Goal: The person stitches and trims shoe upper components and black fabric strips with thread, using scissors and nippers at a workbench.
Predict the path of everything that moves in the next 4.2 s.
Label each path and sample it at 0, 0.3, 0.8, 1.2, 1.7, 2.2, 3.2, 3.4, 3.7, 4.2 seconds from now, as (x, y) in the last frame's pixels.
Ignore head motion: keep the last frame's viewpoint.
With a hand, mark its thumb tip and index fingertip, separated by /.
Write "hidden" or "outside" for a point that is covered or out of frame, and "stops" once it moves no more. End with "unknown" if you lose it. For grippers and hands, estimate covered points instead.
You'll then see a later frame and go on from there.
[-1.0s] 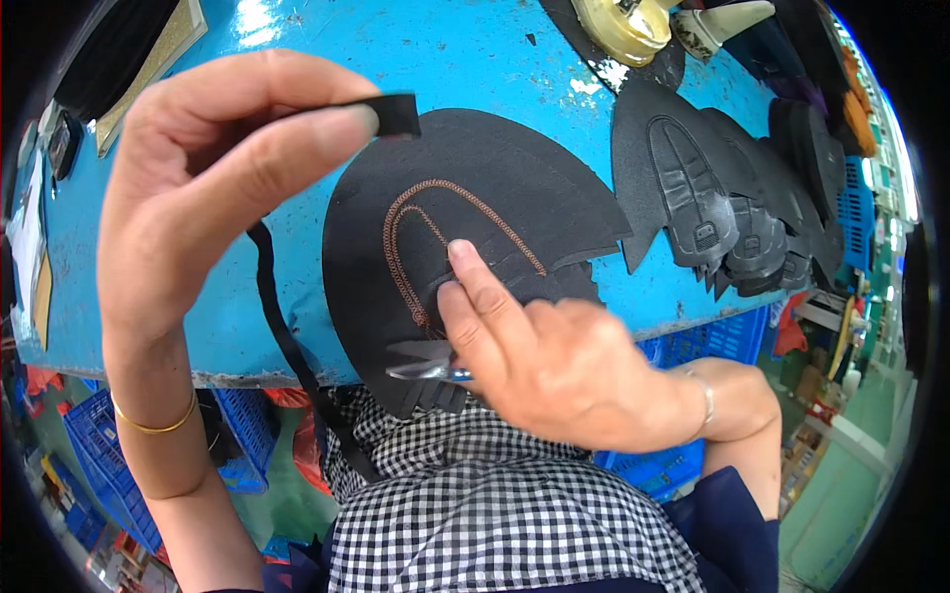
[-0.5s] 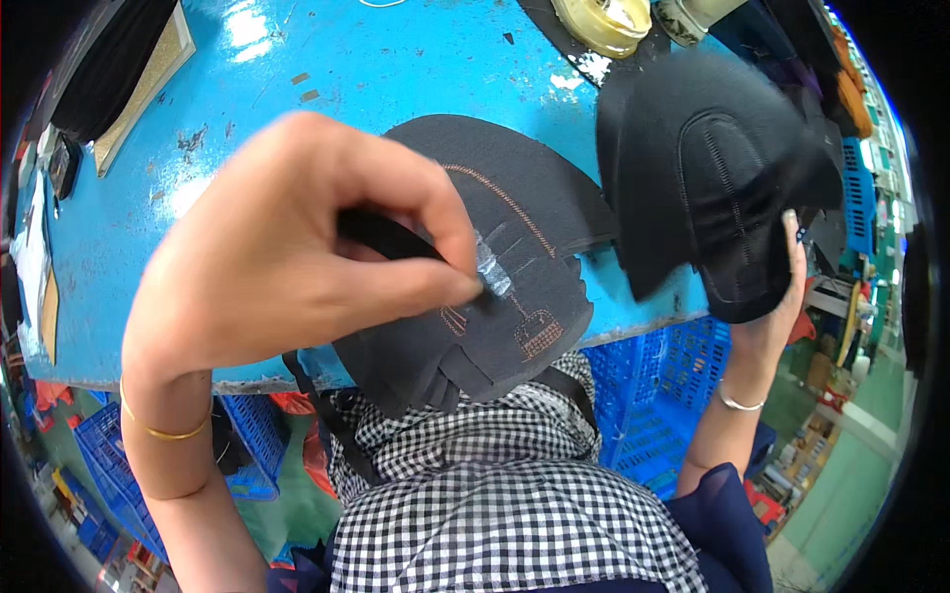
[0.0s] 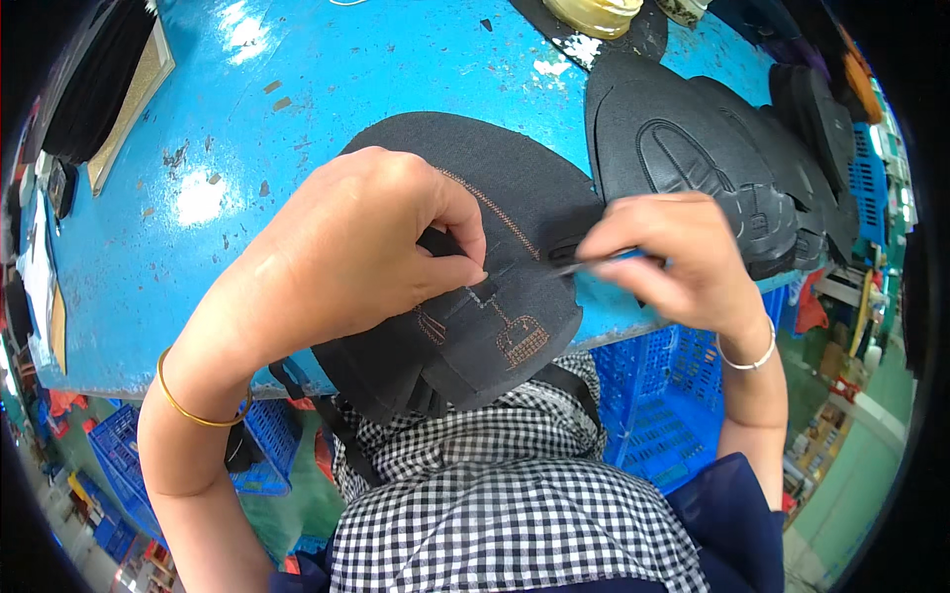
black fabric strip: (439, 243) (418, 222) (413, 212) (358, 165) (309, 162) (402, 290) (379, 239) (379, 238) (327, 213) (274, 154)
blue-handled thread nippers: (601, 262) (541, 288) (497, 215) (463, 327) (433, 363) (802, 208) (461, 261) (470, 232) (478, 257) (490, 291)
black stitched shoe upper: (487, 259) (487, 259) (487, 259) (487, 259) (448, 249) (690, 198) (672, 176) stops
black stitched shoe upper: hidden hidden hidden hidden hidden (437, 284) (437, 284) (437, 284) (437, 284) (412, 270)
left hand: (458, 268)/(455, 248) (431, 249)/(421, 220) (416, 237)/(418, 216) (342, 181)/(354, 170) (266, 183)/(247, 183) (430, 327)/(425, 308) (388, 262)/(382, 238) (386, 263)/(383, 240) (366, 239)/(362, 226) (236, 164)/(244, 177)
right hand: (597, 265)/(600, 237) (555, 284)/(559, 264) (497, 245)/(520, 199) (504, 312)/(492, 271) (466, 330)/(476, 298) (808, 226)/(793, 202) (492, 258)/(500, 238) (469, 259)/(494, 214) (478, 285)/(488, 244) (481, 287)/(486, 251)

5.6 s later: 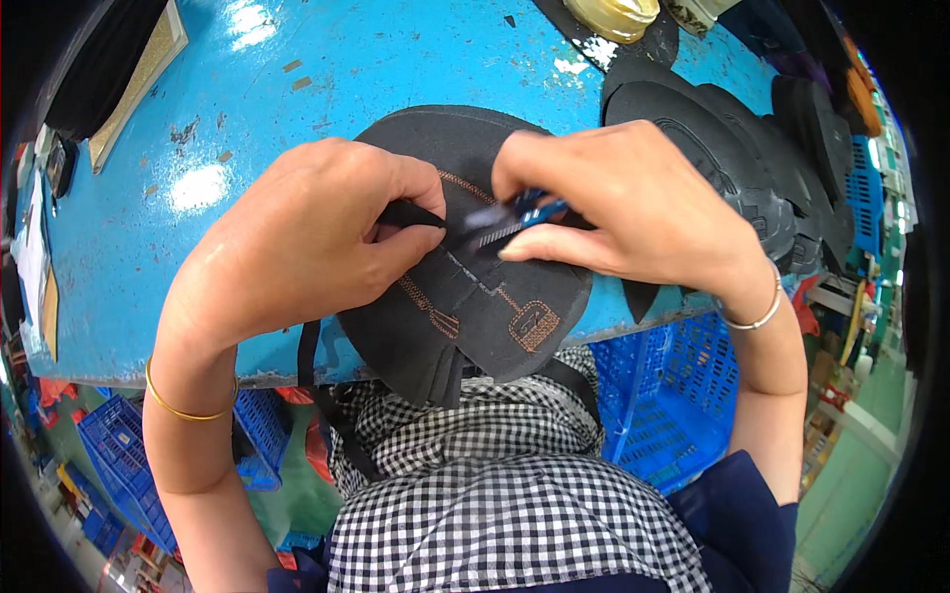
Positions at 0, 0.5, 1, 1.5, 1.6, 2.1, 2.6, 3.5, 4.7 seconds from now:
black fabric strip: (411, 215) (349, 153) (268, 54) (285, 54) (305, 68) (446, 256) (428, 231) (406, 206) (286, 347)
blue-handled thread nippers: (517, 216) (519, 271) (433, 326) (423, 340) (417, 328) (796, 221) (522, 264) (497, 198) (769, 113)
black stitched shoe upper: (463, 258) (463, 258) (463, 258) (463, 258) (461, 242) (682, 170) (693, 159) (693, 159) hidden
black stitched shoe upper: hidden hidden hidden hidden hidden (475, 251) (475, 251) (475, 251) (672, 163)
left hand: (418, 235)/(414, 215) (337, 169)/(345, 168) (193, 68)/(234, 69) (229, 83)/(240, 80) (250, 99)/(253, 89) (478, 287)/(472, 271) (435, 247)/(415, 221) (425, 222)/(409, 211) (462, 373)/(484, 367)
right hand: (522, 227)/(535, 187) (520, 276)/(512, 237) (471, 307)/(478, 279) (471, 313)/(457, 273) (468, 307)/(457, 267) (805, 219)/(793, 198) (563, 254)/(560, 239) (494, 230)/(521, 181) (765, 104)/(743, 99)

